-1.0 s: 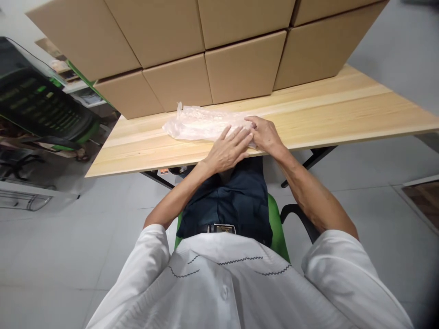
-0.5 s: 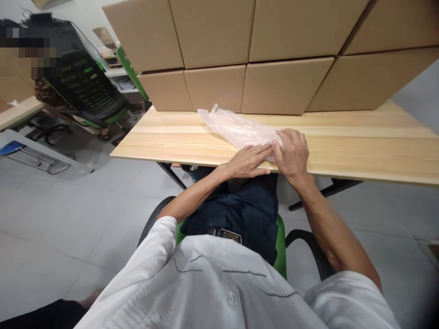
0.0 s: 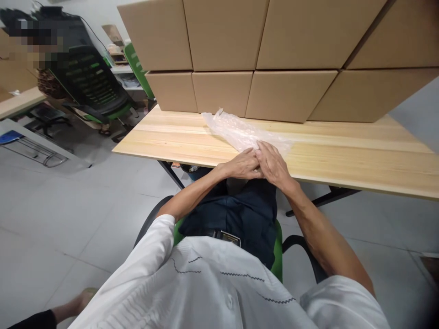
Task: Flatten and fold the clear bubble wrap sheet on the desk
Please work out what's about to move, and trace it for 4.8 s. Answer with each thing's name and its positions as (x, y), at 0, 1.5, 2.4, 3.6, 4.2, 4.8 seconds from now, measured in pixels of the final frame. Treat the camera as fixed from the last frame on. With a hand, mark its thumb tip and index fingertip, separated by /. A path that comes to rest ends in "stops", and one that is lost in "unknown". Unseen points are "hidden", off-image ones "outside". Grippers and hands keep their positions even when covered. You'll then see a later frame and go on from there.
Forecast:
clear bubble wrap sheet: (247, 135) (242, 137) (239, 143) (240, 146) stops
right hand: (259, 154)/(253, 141) (266, 161)/(262, 151) (269, 159)/(264, 150) (269, 156)/(263, 146) (269, 157)/(263, 150) (271, 156)/(260, 152)

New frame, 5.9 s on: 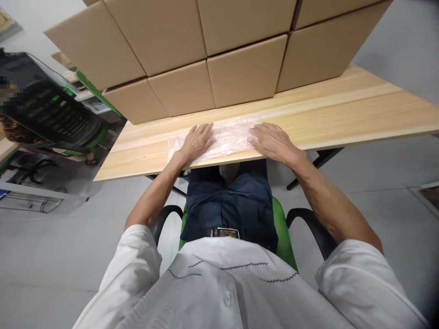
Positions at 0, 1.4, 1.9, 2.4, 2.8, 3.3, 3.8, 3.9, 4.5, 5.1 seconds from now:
white earbud case: hidden (252, 137) (268, 131) (288, 123) (307, 116) stops
left hand: (213, 139)/(213, 125) (211, 148)/(212, 133) (212, 147)/(212, 133) (211, 148)/(211, 133) (201, 145)/(195, 126) (171, 148)/(169, 151) (166, 139)/(162, 146) (164, 140)/(160, 150) (163, 153)/(162, 159) (158, 155)/(159, 160)
right hand: (248, 138)/(244, 130) (265, 135)/(261, 137) unknown

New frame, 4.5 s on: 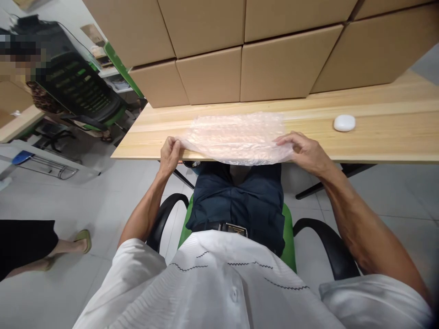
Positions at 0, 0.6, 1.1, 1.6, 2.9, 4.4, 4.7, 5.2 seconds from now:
right hand: (279, 153)/(277, 149) (278, 146)/(278, 152) (283, 146)/(278, 146) (284, 145)/(278, 134) (257, 161)/(260, 139) (265, 122)/(259, 113) (265, 117)/(260, 116) (271, 123)/(264, 125)

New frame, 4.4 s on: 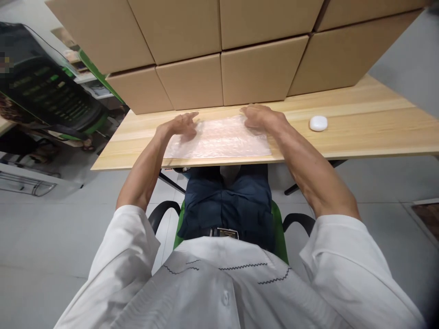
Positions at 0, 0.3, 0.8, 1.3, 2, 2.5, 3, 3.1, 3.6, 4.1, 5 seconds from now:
left hand: (194, 132)/(198, 114) (194, 130)/(194, 120) (184, 130)/(190, 129) (183, 135)/(187, 135) (180, 141)/(182, 141) (171, 140)/(172, 141) (214, 140)/(213, 125) (216, 142)/(215, 129) (212, 142)/(212, 131) (207, 142)/(206, 130) (197, 141)/(195, 131)
right hand: (248, 125)/(242, 116) (248, 120)/(243, 120) (253, 126)/(247, 128) (254, 134)/(250, 135) (256, 138)/(252, 140) (257, 138)/(252, 142) (256, 138)/(251, 142) (257, 139)/(252, 143) (217, 138)/(215, 130) (230, 143)/(234, 134) (212, 135)/(215, 123)

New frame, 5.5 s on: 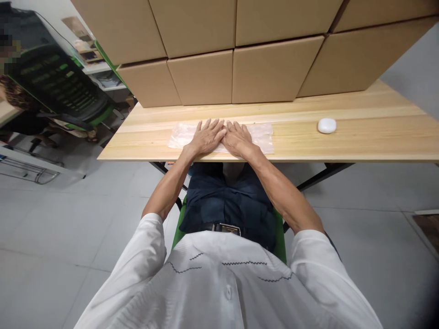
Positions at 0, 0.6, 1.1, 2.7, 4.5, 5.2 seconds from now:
right hand: (220, 134)/(221, 124) (223, 135)/(225, 124) (223, 135)/(226, 125) (234, 135)/(248, 124) (244, 137)/(253, 125) (240, 136)/(255, 125)

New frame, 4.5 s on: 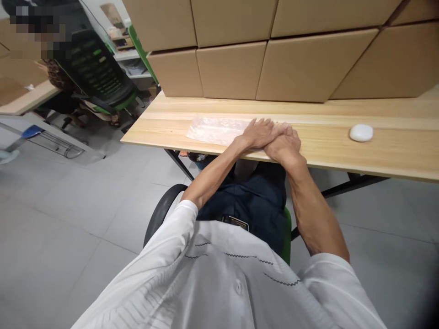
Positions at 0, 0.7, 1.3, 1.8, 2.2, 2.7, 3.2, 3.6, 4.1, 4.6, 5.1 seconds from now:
clear bubble wrap sheet: (235, 133) (244, 134) (238, 135) (237, 133) (237, 131) (238, 131) (239, 133) (239, 135) (239, 133) (240, 133) (243, 133)
left hand: (281, 128)/(276, 123) (247, 129)/(237, 118) (235, 129)/(227, 118) (231, 130)/(230, 118) (234, 128)/(228, 118) (232, 128)/(223, 117) (229, 127)/(218, 117) (225, 126)/(213, 117) (224, 125)/(218, 115) (244, 130)/(247, 121) (244, 129)/(245, 122)
right hand: (264, 134)/(275, 123) (261, 133)/(277, 123) (256, 127)/(272, 119) (226, 124)/(235, 121) (237, 127)/(248, 120) (247, 129)/(260, 121) (255, 131)/(269, 123) (261, 132)/(276, 124) (278, 121)/(284, 115) (304, 137)/(294, 139) (288, 137)/(281, 132)

